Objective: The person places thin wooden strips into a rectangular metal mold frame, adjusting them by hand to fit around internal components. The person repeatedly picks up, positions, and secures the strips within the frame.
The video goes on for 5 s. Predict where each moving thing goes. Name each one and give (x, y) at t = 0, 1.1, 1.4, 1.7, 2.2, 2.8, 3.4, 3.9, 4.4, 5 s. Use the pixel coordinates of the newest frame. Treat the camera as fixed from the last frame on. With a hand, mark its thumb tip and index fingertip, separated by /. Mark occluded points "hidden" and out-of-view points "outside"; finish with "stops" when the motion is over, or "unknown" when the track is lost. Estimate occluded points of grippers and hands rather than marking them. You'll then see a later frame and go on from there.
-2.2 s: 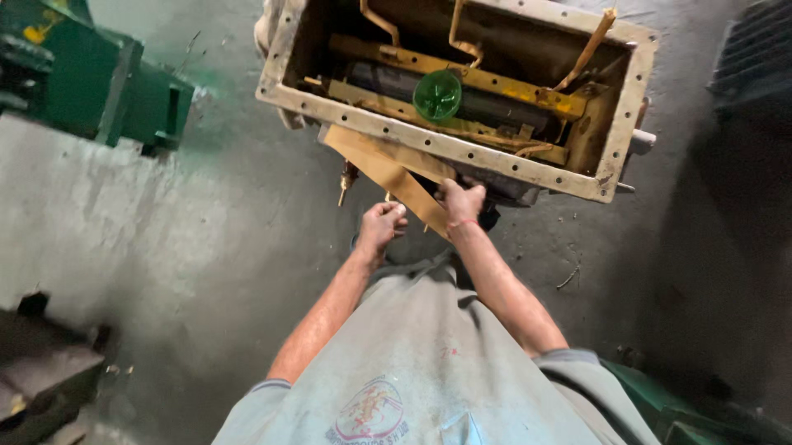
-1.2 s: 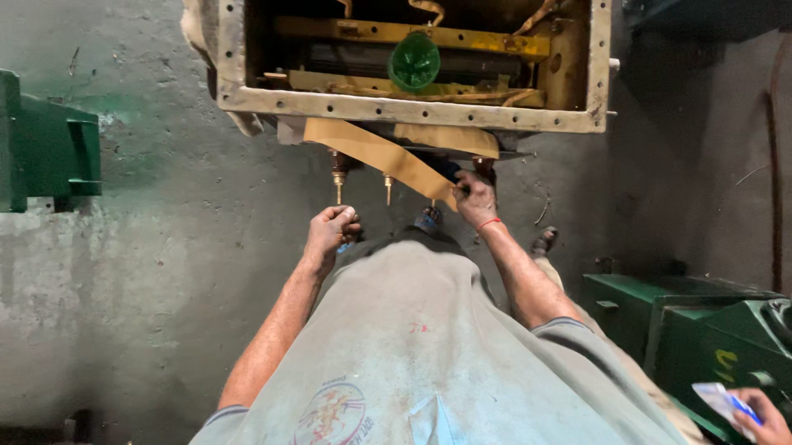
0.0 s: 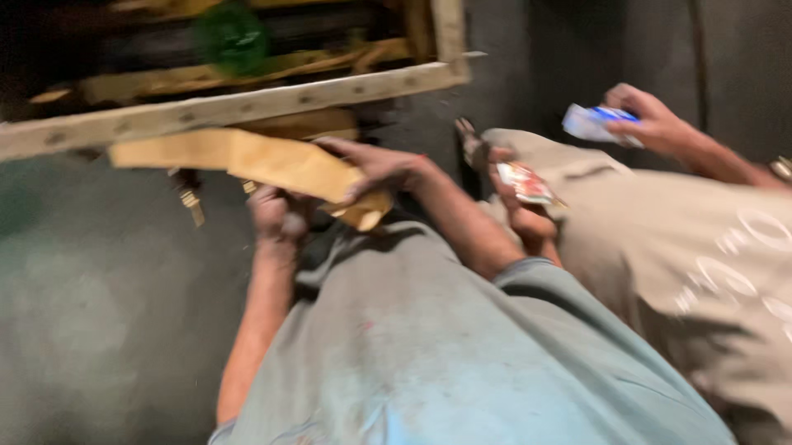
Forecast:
tan paper strip: (260, 161) (262, 157) (258, 171) (262, 162) (256, 171) (271, 172) (236, 178) (231, 177) (223, 172) (218, 170)
small red and white packet: (526, 183) (526, 183) (526, 183) (509, 203) (506, 217) (380, 302) hidden hidden hidden hidden
left hand: (282, 174)/(290, 160) (254, 185)/(261, 165) (253, 193)/(256, 183) (232, 169)/(249, 165) (219, 160)/(240, 170) (173, 148)/(193, 151) (158, 144)/(182, 132) (167, 155)/(178, 142) (194, 196)/(194, 207) (231, 196)/(236, 203)
right hand: (343, 207)/(306, 142) (387, 158)/(396, 140) (474, 206)/(511, 210) (471, 203)/(538, 215) (494, 223)/(523, 219) (375, 298)/(380, 295) (371, 304)/(359, 305) (382, 316)/(372, 313) (343, 270)/(342, 257) (360, 277)/(360, 264)

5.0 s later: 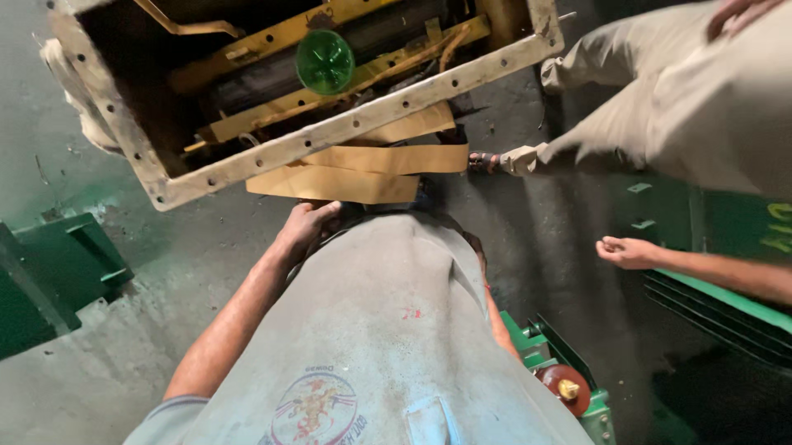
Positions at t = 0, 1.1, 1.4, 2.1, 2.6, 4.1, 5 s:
tan paper strip: (332, 185) (338, 212) (336, 226) (337, 239) (326, 222) (433, 181) (457, 137)
wide tan paper strip: (384, 159) (384, 159) (384, 159) (416, 159) (390, 131) (419, 123) (419, 123)
left hand: (337, 205)/(340, 212) (317, 213)/(324, 196) (313, 226)/(320, 207) (306, 241)/(309, 219) (307, 225)/(308, 207) (386, 183)/(390, 174) (381, 153)/(374, 150)
right hand: (458, 264)/(454, 251) (471, 248)/(459, 236) (465, 219)/(455, 208) (497, 120)/(500, 108) (497, 100)/(497, 94) (490, 189)/(473, 147) (602, 94)/(592, 63)

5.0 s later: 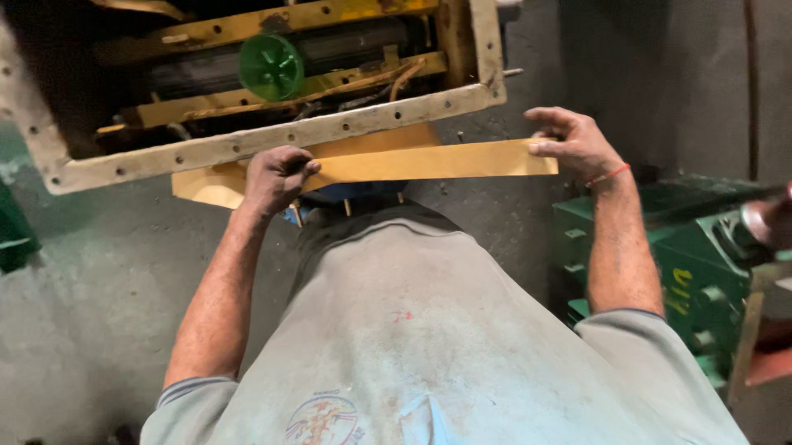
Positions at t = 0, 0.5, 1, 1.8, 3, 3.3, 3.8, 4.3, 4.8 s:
tan paper strip: (396, 164) (406, 157) (407, 169) (539, 219) (291, 277) (270, 297) (256, 314) (259, 311) (246, 310)
left hand: (318, 166)/(312, 162) (318, 170)/(324, 160) (341, 155)/(338, 155) (398, 157)/(399, 125) (210, 274)/(213, 267) (184, 297)/(193, 292) (150, 325)/(161, 319) (151, 325)/(165, 320) (138, 317)/(145, 320)
right hand: (533, 148)/(530, 117) (555, 117)/(568, 91) (557, 160)/(573, 146) (589, 228)/(608, 215) (376, 275)/(375, 273) (368, 297)/(363, 289) (358, 309)/(356, 306) (351, 294)/(352, 294) (343, 293)/(351, 282)

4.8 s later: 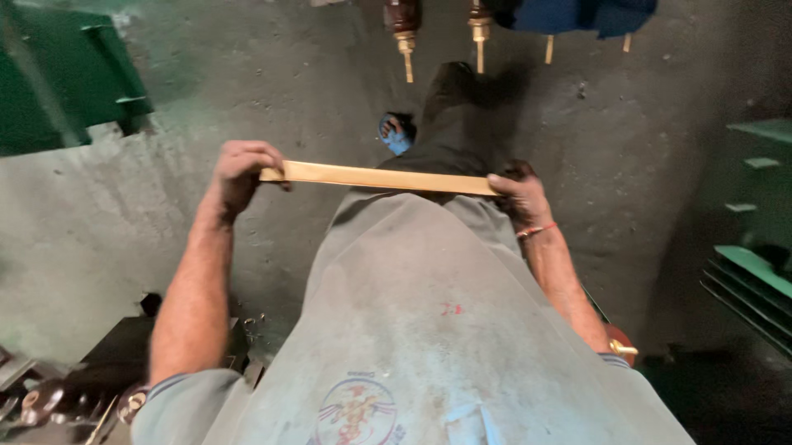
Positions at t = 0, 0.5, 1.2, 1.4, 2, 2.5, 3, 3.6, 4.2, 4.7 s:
tan paper strip: (384, 178) (499, 200) (504, 148) (508, 109) (502, 148) (314, 93) (208, 18) outside outside outside
left hand: (275, 162)/(282, 167) (434, 168)/(427, 160) (511, 135)/(525, 96) (505, 178)/(532, 146) (377, 158)/(388, 153) (349, 203)/(327, 124) (205, 25)/(209, 16) outside outside outside
right hand: (491, 177)/(499, 167) (553, 236)/(563, 228) (666, 180)/(700, 147) (513, 173)/(531, 128) (784, 83)/outside (357, 163)/(345, 116) outside outside outside outside

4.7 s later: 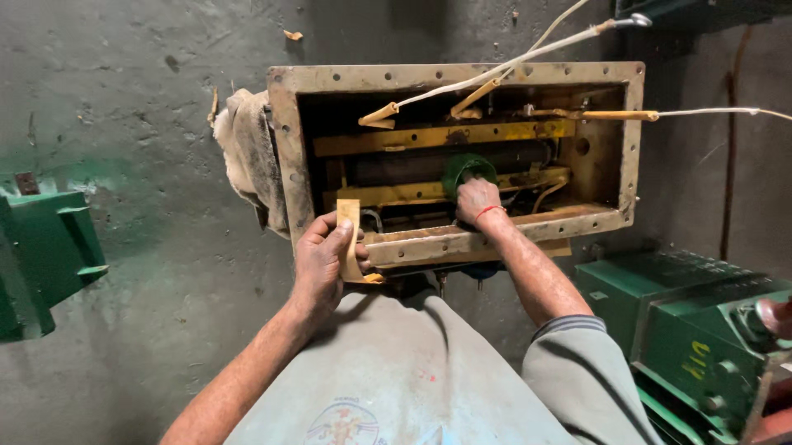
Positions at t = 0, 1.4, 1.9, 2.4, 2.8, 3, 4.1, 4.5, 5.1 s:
tan paper strip: (350, 247) (425, 292) (422, 218) (454, 242) (399, 221) (384, 193) (357, 240) (344, 240) (348, 237)
paper-wrapped lead wire: (379, 115) (379, 115) (379, 115) (349, 111) (323, 182) (307, 179) (364, 140) (370, 142) (320, 162)
left hand: (346, 219)/(354, 217) (429, 286)/(438, 273) (427, 221)/(416, 199) (349, 115)/(343, 134) (351, 160)/(352, 154) (344, 164)/(357, 151) (344, 151)/(330, 156) (349, 142)/(334, 161) (339, 145)/(337, 149)
right hand: (462, 202)/(466, 200) (429, 270)/(422, 264) (432, 234)/(434, 191) (463, 250)/(471, 217) (409, 231)/(416, 206) (397, 195)/(403, 174) (353, 176)/(364, 165) (354, 160)/(367, 158) (355, 155)/(363, 153)

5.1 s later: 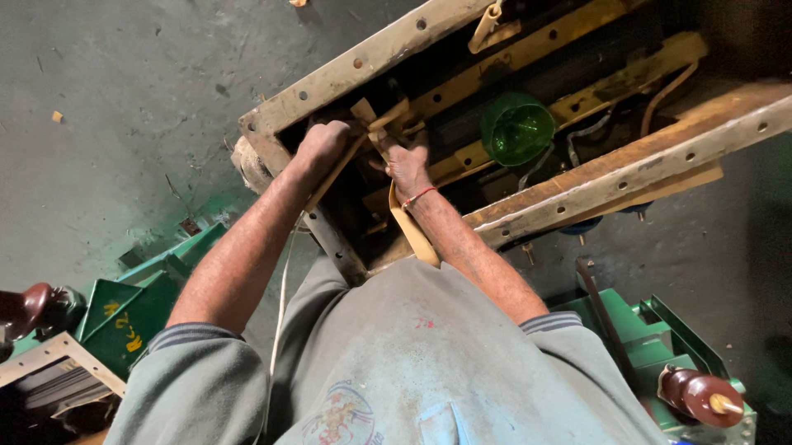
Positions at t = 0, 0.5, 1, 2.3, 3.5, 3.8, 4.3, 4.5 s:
tan paper strip: (406, 222) (417, 227) (421, 231) (383, 152) (337, 100) (352, 112) (397, 149) (416, 172)
paper-wrapped lead wire: (344, 161) (328, 188) (334, 184) (338, 203) (349, 176) (385, 130) (393, 118) (386, 125)
left hand: (358, 130)/(362, 131) (365, 129)/(368, 125) (372, 128)/(362, 137) (385, 129)/(380, 127) (364, 142)/(365, 152) (363, 167)/(357, 154) (383, 156)/(379, 132) (385, 142)/(379, 129)
right hand: (381, 132)/(393, 121) (387, 140)/(422, 113) (396, 152)/(427, 115) (396, 107)/(407, 52) (378, 146)/(425, 93) (386, 143)/(432, 93) (397, 145)/(426, 72) (378, 123)/(403, 44)

